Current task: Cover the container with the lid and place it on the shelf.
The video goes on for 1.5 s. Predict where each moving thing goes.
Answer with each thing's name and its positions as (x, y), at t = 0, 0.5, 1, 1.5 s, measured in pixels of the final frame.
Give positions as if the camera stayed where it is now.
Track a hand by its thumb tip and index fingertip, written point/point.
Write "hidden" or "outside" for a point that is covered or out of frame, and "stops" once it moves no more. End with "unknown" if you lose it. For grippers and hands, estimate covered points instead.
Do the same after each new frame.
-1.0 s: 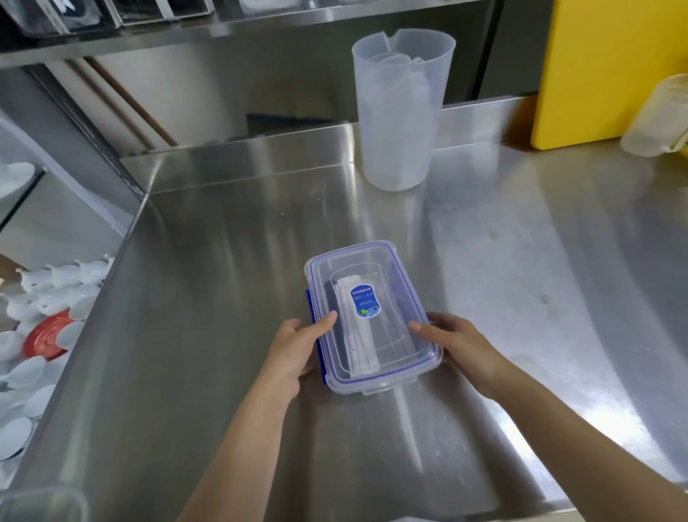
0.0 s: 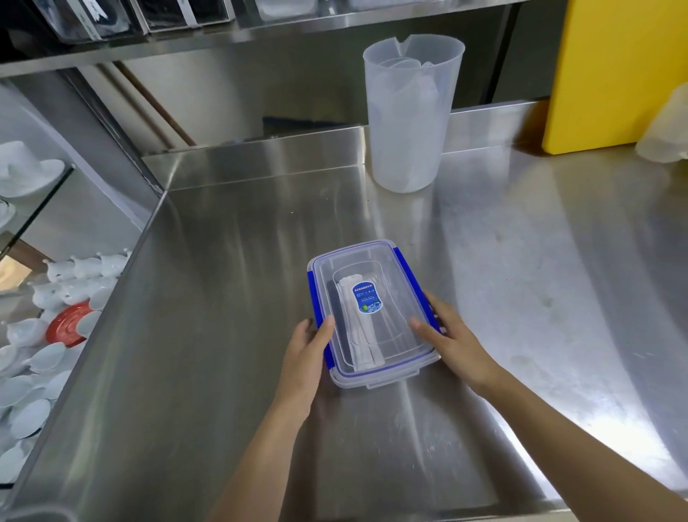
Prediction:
clear plastic container with blue-clip lid: (372, 314) (353, 252) outside outside
left hand: (335, 318)/(338, 320) (324, 294)/(310, 247) outside outside
right hand: (407, 317)/(406, 287) (380, 324)/(392, 229) (318, 53)/outside outside

